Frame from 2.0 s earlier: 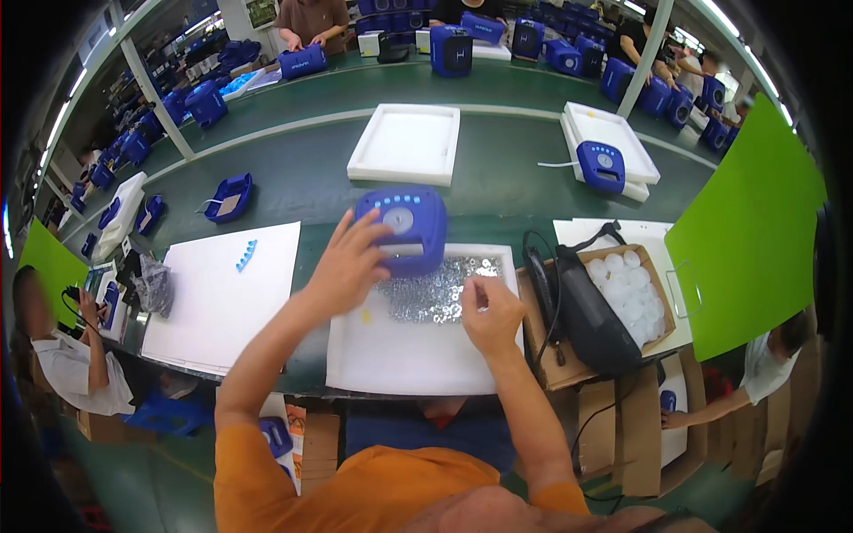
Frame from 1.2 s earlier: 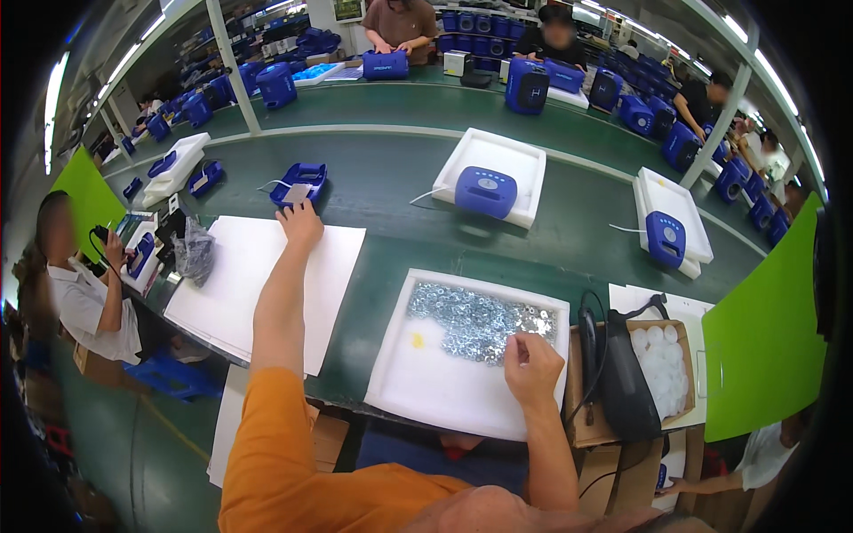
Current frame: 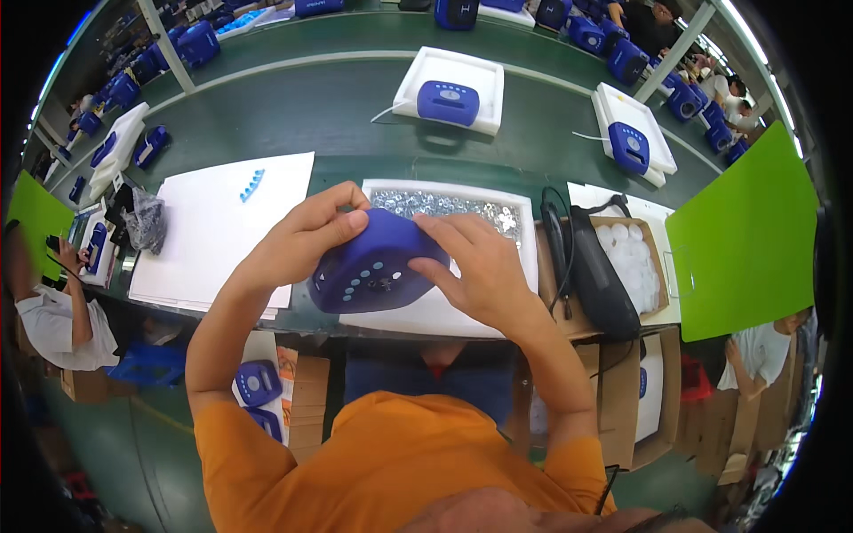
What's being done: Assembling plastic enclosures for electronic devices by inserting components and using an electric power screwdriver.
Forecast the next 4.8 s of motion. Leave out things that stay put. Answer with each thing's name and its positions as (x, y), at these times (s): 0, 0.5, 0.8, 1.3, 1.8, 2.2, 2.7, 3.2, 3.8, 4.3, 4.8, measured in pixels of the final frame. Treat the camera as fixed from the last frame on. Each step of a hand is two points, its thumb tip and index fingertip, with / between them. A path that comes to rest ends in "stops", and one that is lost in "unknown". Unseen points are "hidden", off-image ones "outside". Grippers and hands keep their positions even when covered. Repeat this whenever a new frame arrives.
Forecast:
blue plastic enclosure panel: (378, 264) (439, 263) (449, 271) stops
translucent white plastic disc: hidden hidden hidden hidden hidden hidden (605, 256) (447, 269) stops
left hand: (364, 214)/(363, 227) (371, 218)/(384, 237) (378, 251)/(376, 249) (379, 227)/(380, 224) (367, 219)/(370, 222) (407, 209)/(404, 207) (432, 233)/(431, 230) (434, 238)/(435, 233) (436, 239)/(440, 234) unknown
right hand: (419, 264)/(423, 215) (480, 269)/(488, 267) (485, 270)/(489, 280) (505, 269)/(511, 275) (584, 238)/(582, 243) (617, 273)/(629, 263) (613, 251)/(616, 248) (454, 262)/(458, 258) (495, 242)/(500, 238) (521, 256)/(524, 254) (523, 255)/(526, 253)

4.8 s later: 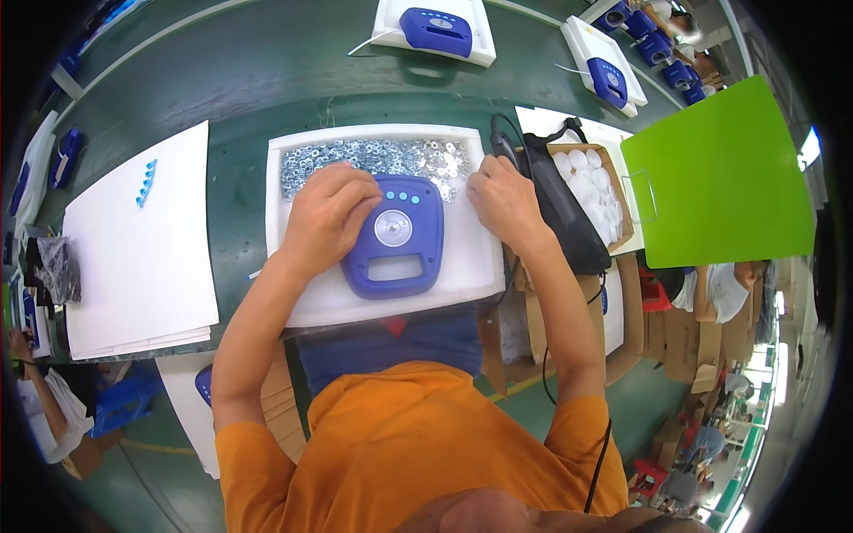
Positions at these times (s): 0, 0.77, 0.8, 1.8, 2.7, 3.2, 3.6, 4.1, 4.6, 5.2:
left hand: (373, 198)/(374, 191) (376, 208)/(378, 202) (376, 209)/(379, 203) (378, 207)/(378, 202) (383, 222)/(387, 215) (384, 236)/(391, 228) (377, 242)/(386, 233) (369, 236)/(378, 226) (365, 239)/(380, 226) (364, 241)/(378, 232)
right hand: (473, 192)/(476, 189) (474, 186)/(476, 184) (473, 187)/(475, 185) (464, 185)/(466, 183) (412, 242)/(406, 232) (431, 234)/(432, 226) (431, 237)/(429, 228) (393, 289)/(399, 251) stops

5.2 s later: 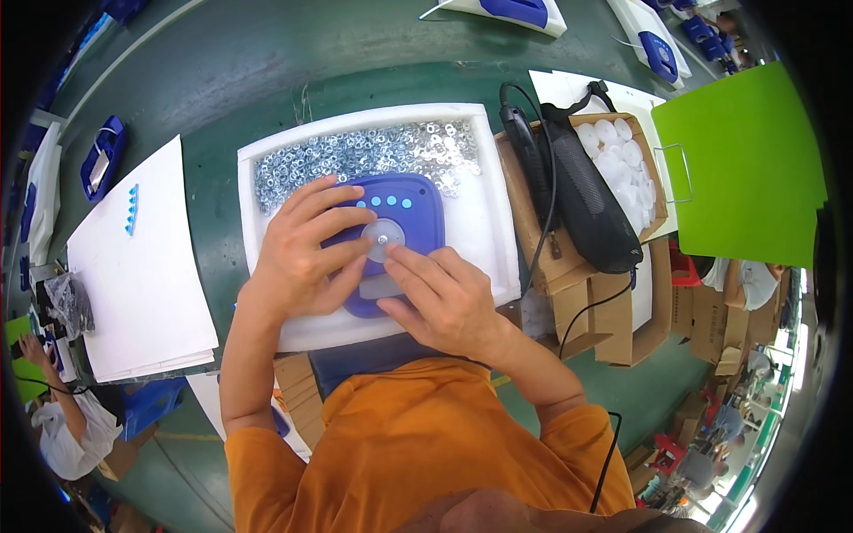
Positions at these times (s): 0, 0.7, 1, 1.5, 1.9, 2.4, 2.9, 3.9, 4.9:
black electric screwdriver: (524, 149) (518, 141) (621, 151) (553, 229) (425, 235) (391, 212) (412, 212) (437, 205) (524, 151)
left hand: (353, 253)/(368, 242) (350, 256)/(362, 246) (374, 254)/(380, 245) (348, 250)/(365, 240) (352, 251)/(372, 239) (353, 250)/(369, 241) (353, 249)/(369, 241) (345, 246)/(369, 238) (370, 311)/(365, 294)
right hand: (389, 299)/(393, 263) (510, 164)/(533, 152) (593, 146)/(611, 137) (529, 180)/(537, 149) (375, 203)/(416, 161) (342, 212)/(373, 176) (361, 208)/(400, 162) (381, 230)/(392, 131) (441, 177)/(452, 163)

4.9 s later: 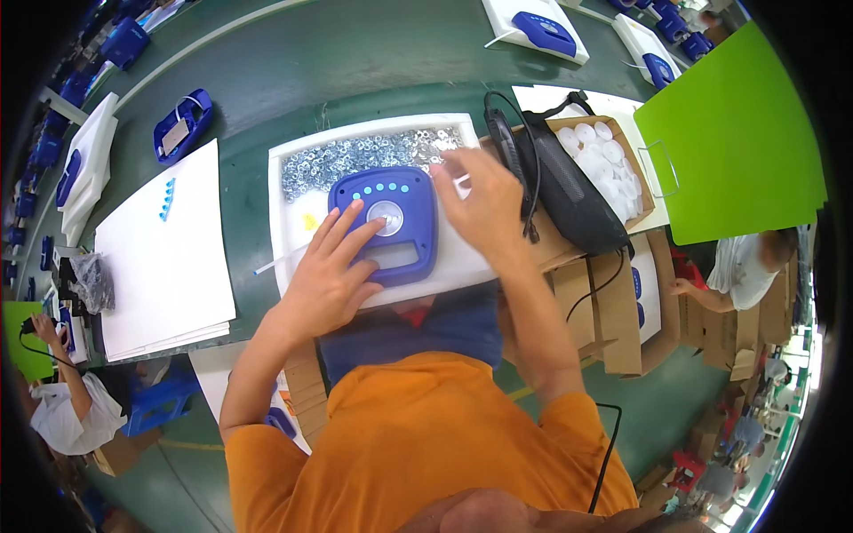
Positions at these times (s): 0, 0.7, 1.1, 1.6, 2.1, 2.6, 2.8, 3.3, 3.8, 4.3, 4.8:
blue plastic enclosure panel: (384, 225) (347, 39) (400, 37) stops
blue plastic enclosure panel: (183, 127) (183, 127) (192, 115) (204, 81) (276, 243) (320, 202) (338, 191) (388, 215) (385, 223) (393, 226) (393, 226)
translucent white plastic disc: (385, 217) (347, 30) (401, 28) stops
left hand: (375, 289)/(371, 272) (331, 69)/(318, 46) (212, 136)/(208, 131) (218, 98)/(213, 96) (313, 176)/(309, 174) (180, 164)/(297, 115) (201, 164)/(306, 154) (323, 235)/(325, 209) (297, 210)/(297, 203) (289, 204)/(289, 201) (286, 203)/(287, 200)
right hand: (434, 171)/(443, 160) (437, 191)/(439, 188) (421, 198)/(422, 196) (423, 197)/(424, 192) (342, 199)/(312, 156) (390, 217)/(406, 175) (417, 208)/(437, 173) (443, 226)/(443, 234) (434, 232)/(453, 240) (465, 215)/(480, 220) (580, 156)/(587, 145)

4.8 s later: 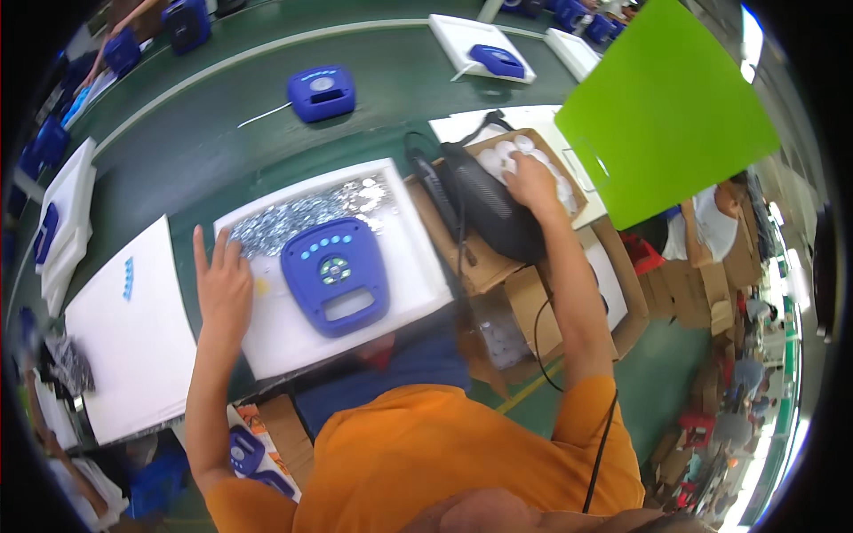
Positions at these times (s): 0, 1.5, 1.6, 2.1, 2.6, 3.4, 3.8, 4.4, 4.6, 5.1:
left hand: (238, 269)/(238, 266) (313, 264)/(314, 258) (314, 265)/(316, 258) (314, 263)/(315, 259) (320, 267)/(320, 261) (329, 271)/(329, 264) (334, 277)/(336, 271) (314, 288)/(325, 278) (317, 281)/(323, 269) (339, 304)/(332, 265)
right hand: (506, 171)/(511, 160) (348, 261)/(353, 251) (350, 258)/(354, 250) (392, 213)/(392, 208) (372, 239)/(375, 234) (360, 267)/(358, 260) (368, 265)/(366, 257) (360, 289)/(349, 271) (358, 317)/(346, 291) (354, 319)/(361, 300)

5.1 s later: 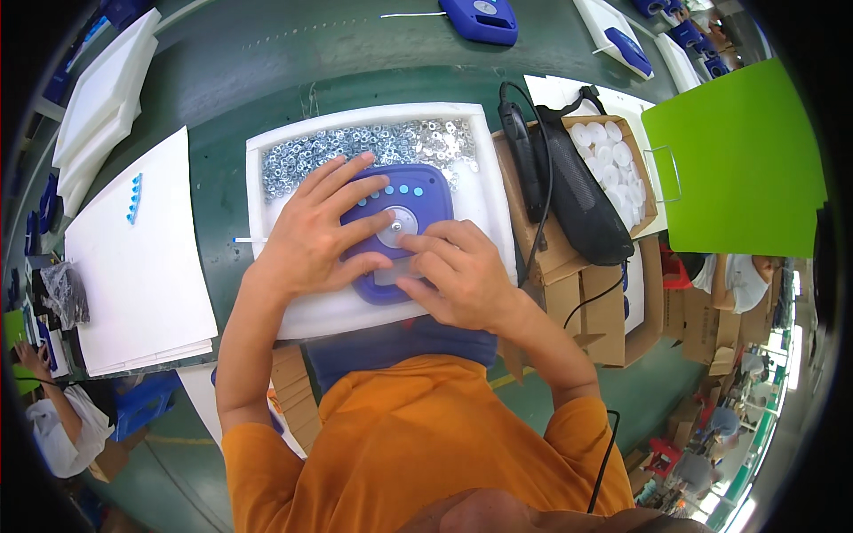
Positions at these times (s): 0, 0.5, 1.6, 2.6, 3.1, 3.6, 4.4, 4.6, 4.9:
black electric screwdriver: (520, 147) (520, 147) (524, 148) (484, 220) (414, 209) (387, 240) (399, 205) (513, 162) (551, 129)
left hand: (390, 267)/(389, 218) (389, 268)/(393, 217) (382, 257)/(383, 228) (370, 238)/(384, 228) (374, 238)/(384, 228) (374, 236)/(385, 227) (370, 235)/(382, 227) (366, 235)/(381, 226) (361, 236)/(375, 230)
right hand: (404, 285)/(418, 267) (398, 292)/(424, 281) (519, 163)/(540, 144) (441, 181)/(474, 140) (380, 195)/(417, 151) (379, 243)/(395, 198) (371, 209)/(384, 158) (547, 151)/(503, 75) (528, 114)/(542, 117)

